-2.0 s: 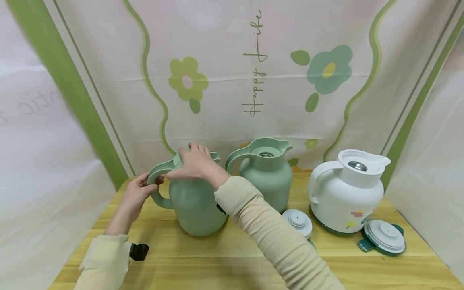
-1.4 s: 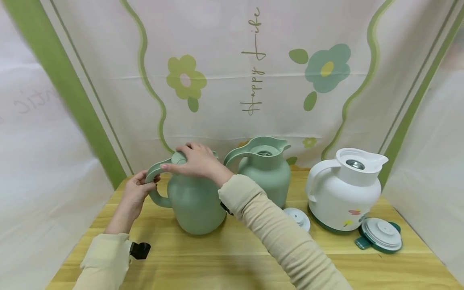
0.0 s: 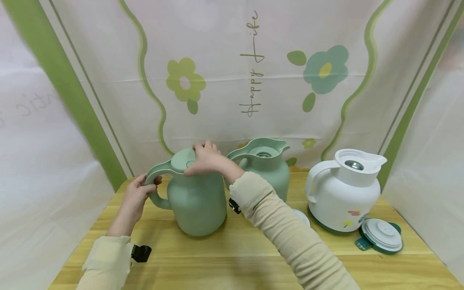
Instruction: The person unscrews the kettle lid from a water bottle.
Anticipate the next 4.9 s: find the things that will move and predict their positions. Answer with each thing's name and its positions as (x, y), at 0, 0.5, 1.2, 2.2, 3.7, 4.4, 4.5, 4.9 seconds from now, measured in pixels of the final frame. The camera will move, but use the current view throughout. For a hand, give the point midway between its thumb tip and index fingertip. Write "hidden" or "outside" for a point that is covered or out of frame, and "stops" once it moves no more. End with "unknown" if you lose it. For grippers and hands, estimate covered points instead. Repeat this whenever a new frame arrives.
right hand: (187, 160) (187, 158) (182, 159) (180, 161) (178, 160) stops

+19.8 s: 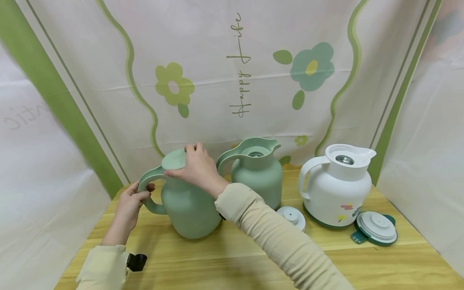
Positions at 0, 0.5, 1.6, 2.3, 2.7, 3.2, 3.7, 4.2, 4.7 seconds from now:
right hand: (173, 163) (176, 160) (171, 162) (173, 163) (171, 163) (171, 161) (170, 160) (172, 152) (175, 150)

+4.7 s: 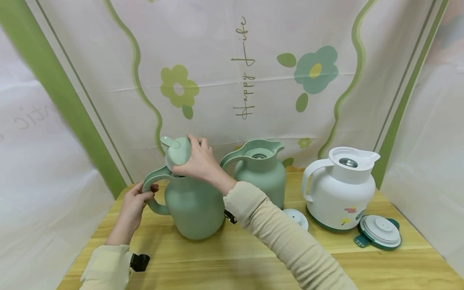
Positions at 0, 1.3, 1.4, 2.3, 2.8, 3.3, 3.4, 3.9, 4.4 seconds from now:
green and white kettle lid: (180, 153) (193, 151) (195, 150) (206, 152) (211, 155) (219, 158) (220, 159) (226, 167) (228, 180)
right hand: (179, 150) (194, 149) (196, 149) (210, 150) (215, 154) (223, 157) (224, 158) (229, 165) (231, 178)

